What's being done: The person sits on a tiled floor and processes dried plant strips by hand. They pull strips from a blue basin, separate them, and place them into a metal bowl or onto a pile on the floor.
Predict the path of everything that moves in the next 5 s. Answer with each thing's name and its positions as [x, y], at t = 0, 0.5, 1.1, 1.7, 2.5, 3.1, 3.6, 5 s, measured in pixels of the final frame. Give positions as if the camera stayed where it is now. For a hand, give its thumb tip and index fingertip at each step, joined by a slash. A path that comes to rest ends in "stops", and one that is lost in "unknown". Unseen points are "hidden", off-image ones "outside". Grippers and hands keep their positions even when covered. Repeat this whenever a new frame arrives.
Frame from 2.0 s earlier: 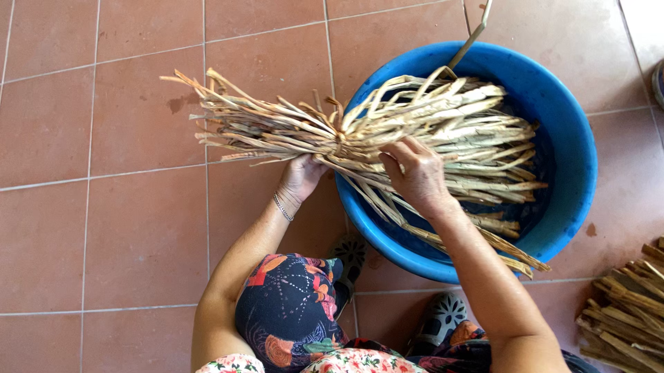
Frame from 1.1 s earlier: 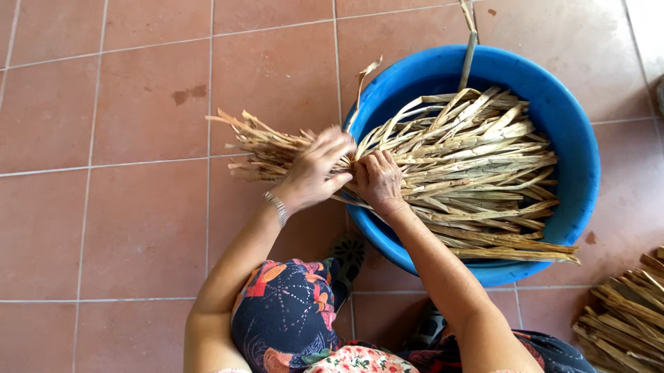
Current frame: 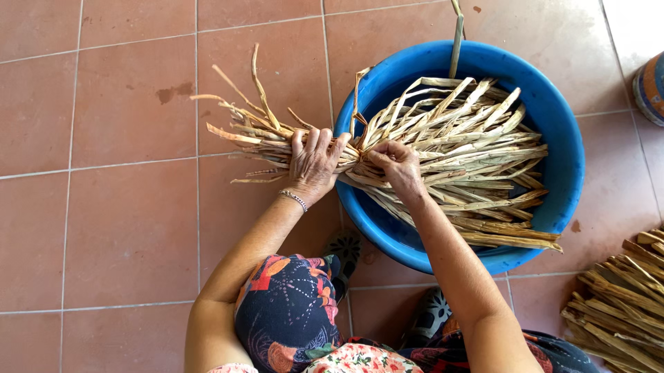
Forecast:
left hand: [335, 165]/[348, 134] [342, 157]/[350, 153] [336, 149]/[340, 151] [336, 147]/[331, 150] [351, 147]/[347, 148] [353, 167]/[344, 163] [343, 153]/[338, 153] [341, 151]/[343, 148]
right hand: [372, 153]/[370, 154] [360, 182]/[366, 155] [358, 181]/[363, 170] [359, 179]/[363, 167] [344, 164]/[349, 158] [370, 143]/[374, 147] [348, 168]/[347, 155] [352, 160]/[352, 155]

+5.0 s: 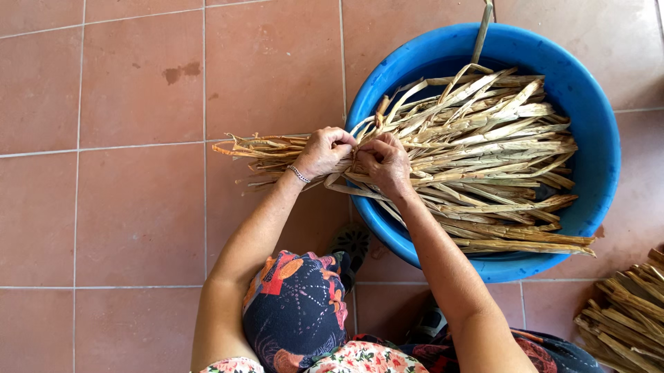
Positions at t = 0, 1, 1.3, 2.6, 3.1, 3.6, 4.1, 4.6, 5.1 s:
left hand: [350, 146]/[352, 143] [355, 148]/[356, 145] [351, 143]/[350, 141] [341, 158]/[340, 153] [349, 135]/[344, 136] [338, 157]/[334, 159] [352, 149]/[354, 147] [362, 155]/[365, 156] [360, 140]/[360, 137]
right hand: [361, 155]/[361, 150] [369, 150]/[367, 145] [356, 163]/[359, 151] [365, 147]/[367, 151] [368, 148]/[366, 148] [370, 146]/[368, 143] [388, 148]/[386, 147] [391, 154]/[392, 148] [382, 157]/[382, 150]

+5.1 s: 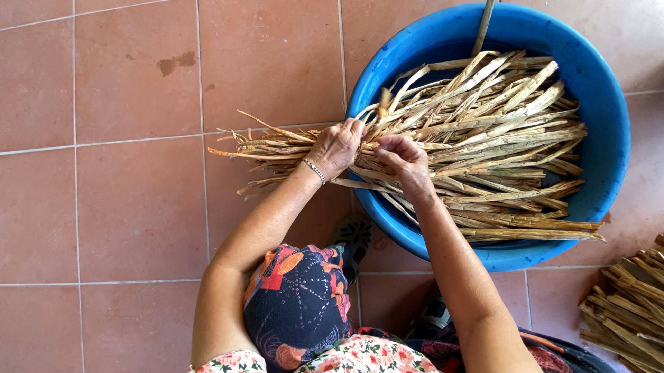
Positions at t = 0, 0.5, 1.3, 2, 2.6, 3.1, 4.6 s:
large bundle of dried plant strips: [438, 145] [435, 145] [437, 147] [427, 148] [422, 139] [404, 124] [424, 125]
left hand: [358, 134]/[359, 131] [356, 142]/[358, 142] [368, 128]/[372, 116] [368, 149]/[368, 142] [339, 148]/[349, 120] [338, 120]/[345, 102] [398, 189]/[442, 137]
right hand: [381, 151]/[381, 143] [370, 160]/[372, 153] [373, 144]/[373, 138] [370, 146]/[361, 115] [367, 185]/[378, 187] [428, 144]/[426, 152] [453, 213]/[472, 148]

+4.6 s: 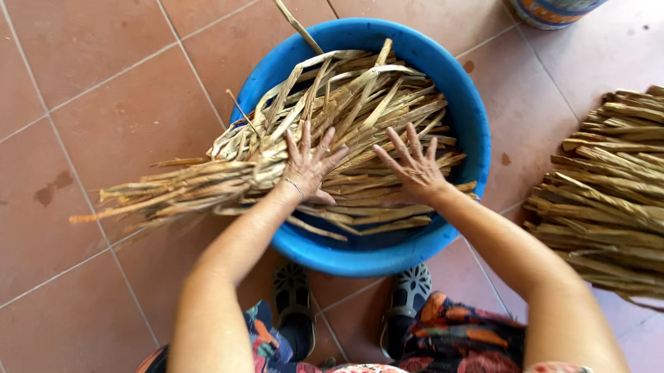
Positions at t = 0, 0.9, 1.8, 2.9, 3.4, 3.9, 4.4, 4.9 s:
large bundle of dried plant strips: [316, 150] [292, 143] [324, 122] stops
small bunch of long plant strips: hidden hidden [387, 181] [423, 152] [456, 174] [420, 182] [390, 191] [404, 192]
left hand: [331, 208]/[347, 148] [315, 170]/[326, 160] [390, 172]/[389, 169] [429, 153]/[422, 160] [418, 205]/[413, 208] [331, 209]/[329, 210] [369, 172]/[372, 166] [399, 151]/[398, 147]
right hand: [387, 209]/[375, 148] [394, 179]/[380, 153] [391, 201]/[392, 184] [437, 129]/[428, 135] [526, 128]/[519, 126] [513, 115]/[496, 122] [393, 160]/[392, 157] [420, 148]/[417, 143]

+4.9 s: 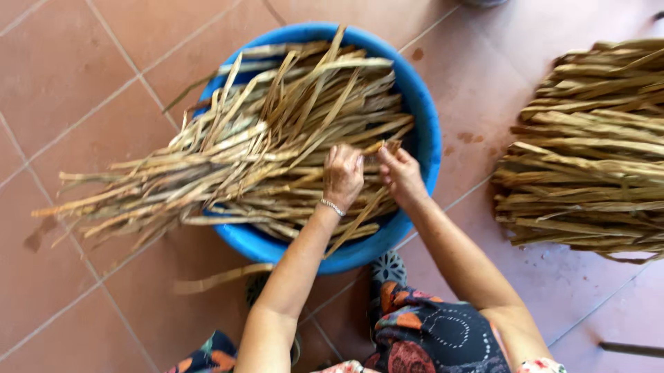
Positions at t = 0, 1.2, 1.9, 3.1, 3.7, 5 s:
small bunch of long plant strips: [373, 197] [429, 161] [375, 198] [377, 180] [420, 141] [351, 197]
left hand: [361, 157]/[360, 153] [354, 224]/[349, 228] [350, 172]/[351, 150] [379, 146]/[376, 149] [365, 201]/[361, 204] [322, 154]/[322, 149]
right hand: [382, 151]/[380, 146] [512, 101]/[508, 103] [391, 147]/[395, 150] [384, 133]/[378, 138] [494, 77]/[487, 81] [353, 161]/[348, 157]

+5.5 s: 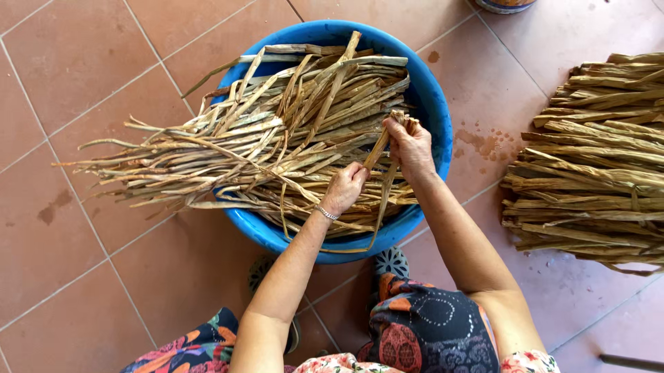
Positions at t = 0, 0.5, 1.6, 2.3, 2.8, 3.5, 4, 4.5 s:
small bunch of long plant strips: [386, 171] [394, 132] [481, 118] [444, 158] [415, 156] [402, 157] [438, 114] [471, 124]
left hand: [366, 168]/[367, 170] [380, 84]/[380, 84] [367, 204]/[365, 201] [351, 140]/[354, 135] [341, 122]/[343, 122] [375, 122]/[383, 119] [407, 147]/[404, 156] [377, 205]/[374, 206]
right hand: [389, 120]/[389, 126] [380, 54]/[375, 73] [611, 45]/[600, 44] [478, 70]/[496, 67] [422, 76]/[414, 90] [385, 93]/[376, 100] [469, 39]/[465, 43] [566, 40]/[552, 44]

